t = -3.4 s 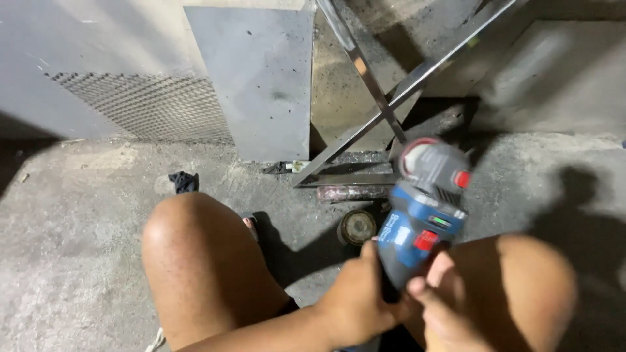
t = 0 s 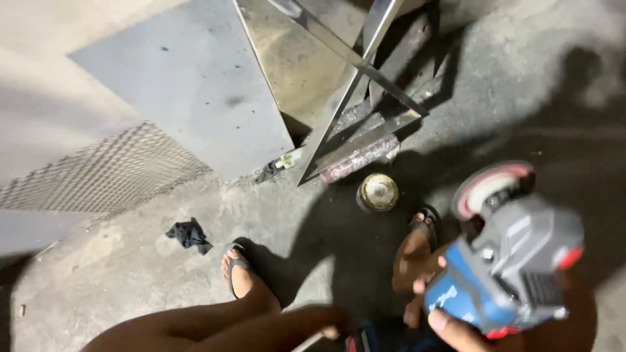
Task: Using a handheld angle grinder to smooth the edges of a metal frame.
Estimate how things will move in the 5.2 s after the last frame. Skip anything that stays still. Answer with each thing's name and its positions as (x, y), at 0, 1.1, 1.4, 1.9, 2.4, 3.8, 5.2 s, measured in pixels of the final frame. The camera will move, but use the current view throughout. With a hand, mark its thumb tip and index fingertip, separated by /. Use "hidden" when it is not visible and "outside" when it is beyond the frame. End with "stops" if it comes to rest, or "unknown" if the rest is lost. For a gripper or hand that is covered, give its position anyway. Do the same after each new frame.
blue and gray cordless angle grinder: (479, 298) (328, 104) (295, 113) (282, 112) (277, 109) (266, 122) (279, 134)
left hand: (349, 270)/(346, 266) (328, 211)/(313, 172) (310, 198)/(294, 169) (303, 185)/(284, 163) (301, 183)/(285, 161) (304, 185)/(285, 167) (305, 199)/(284, 177)
right hand: (440, 323)/(445, 264) (267, 93)/(283, 75) (233, 103)/(263, 84) (219, 91)/(255, 75) (210, 88)/(234, 75) (204, 111)/(232, 65) (229, 118)/(257, 93)

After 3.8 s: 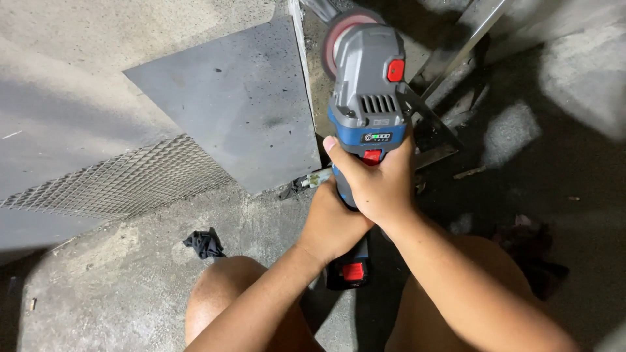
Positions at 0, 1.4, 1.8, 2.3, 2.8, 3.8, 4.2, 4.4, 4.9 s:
blue and gray cordless angle grinder: (369, 154) (372, 163) (374, 162) (372, 157) (370, 158) (353, 155) (353, 148) (355, 152) (352, 143)
left hand: (394, 207)/(364, 191) (389, 219)/(361, 199) (389, 219)/(360, 198) (390, 216)/(361, 199) (387, 212)/(357, 198) (375, 206)/(348, 189) (375, 202)/(349, 185) (375, 204)/(351, 189) (370, 198)/(347, 183)
right hand: (331, 143)/(358, 110) (340, 149)/(363, 131) (337, 145)/(362, 128) (333, 142)/(357, 124) (329, 144)/(352, 122) (310, 146)/(351, 107) (307, 136)/(350, 92) (309, 138)/(355, 101) (303, 128)/(350, 89)

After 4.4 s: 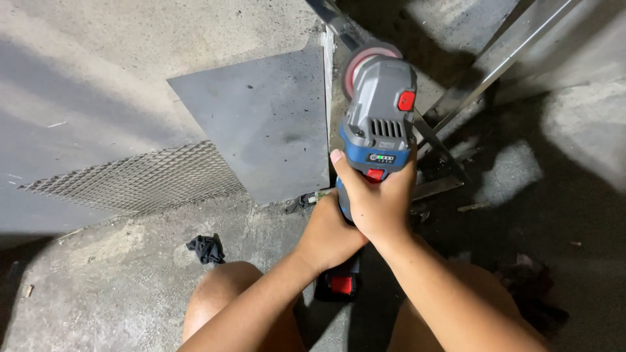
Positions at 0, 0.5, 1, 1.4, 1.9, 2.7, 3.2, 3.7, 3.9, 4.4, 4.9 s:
blue and gray cordless angle grinder: (373, 173) (371, 164) (369, 162) (370, 161) (368, 164) (389, 180) (392, 184) (395, 187) (396, 188) (393, 181) (389, 180)
left hand: (387, 223)/(363, 208) (383, 217)/(360, 201) (383, 212)/(358, 198) (382, 209)/(357, 196) (383, 212)/(360, 195) (399, 230)/(373, 212) (401, 238)/(370, 214) (404, 233)/(372, 211) (405, 236)/(375, 215) (403, 232)/(373, 211) (396, 231)/(368, 210)
right hand: (332, 156)/(378, 127) (328, 147)/(375, 116) (324, 147)/(365, 115) (324, 142)/(366, 109) (326, 148)/(374, 113) (347, 163)/(380, 140) (359, 162)/(376, 155) (363, 164)/(378, 159) (365, 164)/(382, 161) (358, 163)/(375, 155) (359, 157)/(375, 152)

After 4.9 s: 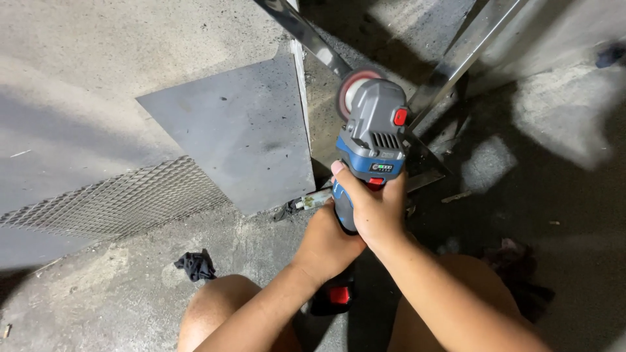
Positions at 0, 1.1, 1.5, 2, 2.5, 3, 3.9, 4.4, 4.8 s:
blue and gray cordless angle grinder: (370, 180) (377, 182) (375, 184) (368, 186) (355, 174) (340, 166) (361, 178) (371, 185) (366, 184)
left hand: (380, 230)/(353, 211) (382, 233)/(357, 215) (387, 233)/(362, 217) (371, 243)/(360, 221) (371, 234)/(356, 214) (370, 226)/(350, 206) (375, 229)/(349, 214) (382, 239)/(355, 220) (383, 237)/(354, 219)
right hand: (338, 160)/(353, 154) (344, 161)/(361, 152) (341, 166)/(353, 161) (340, 178)/(359, 153) (313, 163)/(344, 129) (296, 158)/(336, 116) (318, 166)/(349, 141) (339, 167)/(354, 162) (333, 164)/(347, 157)

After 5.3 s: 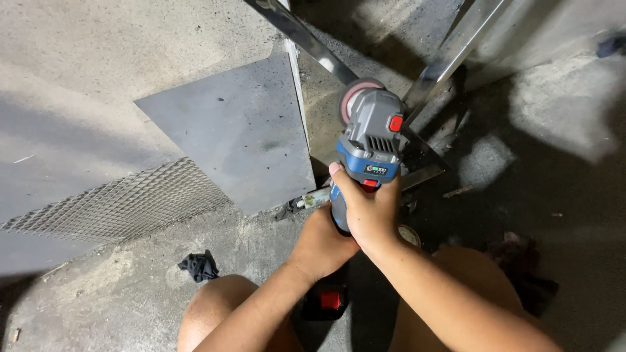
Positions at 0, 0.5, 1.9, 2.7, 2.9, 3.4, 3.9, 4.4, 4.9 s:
blue and gray cordless angle grinder: (366, 181) (364, 182) (352, 174) (348, 164) (339, 153) (343, 152) (345, 159) (337, 161) (341, 170)
left hand: (379, 236)/(350, 217) (379, 235)/(348, 218) (378, 221)/(349, 207) (368, 213)/(343, 198) (365, 205)/(338, 189) (365, 206)/(338, 189) (365, 211)/(339, 195) (362, 208)/(341, 195) (367, 214)/(344, 200)
right hand: (334, 164)/(346, 159) (328, 163)/(340, 161) (314, 161)/(344, 136) (303, 154)/(335, 121) (294, 145)/(331, 108) (303, 143)/(319, 124) (300, 148)/(329, 120) (294, 155)/(321, 117) (304, 163)/(331, 127)

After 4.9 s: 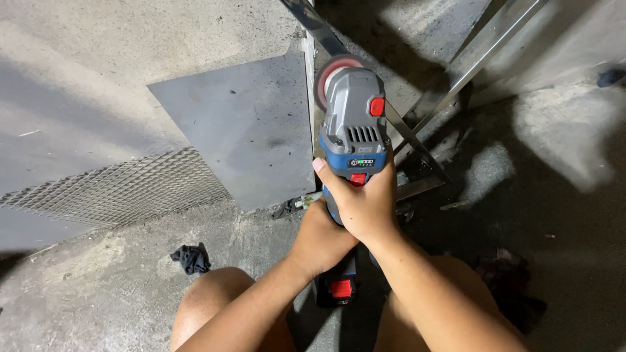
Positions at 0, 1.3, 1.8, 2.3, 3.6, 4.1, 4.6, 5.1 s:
blue and gray cordless angle grinder: (354, 176) (369, 183) (369, 183) (369, 185) (380, 179) (408, 155) (391, 145) (397, 161)
left hand: (377, 221)/(353, 206) (385, 226)/(356, 209) (388, 227)/(356, 210) (390, 229)/(357, 210) (388, 241)/(353, 214) (392, 222)/(358, 184) (381, 211)/(353, 178) (381, 219)/(360, 191)
right hand: (319, 166)/(348, 133) (339, 163)/(358, 156) (334, 169)/(360, 156) (335, 168)/(361, 158) (353, 158)/(370, 156) (380, 136)/(404, 139) (365, 128)/(386, 132) (368, 142)/(390, 141)

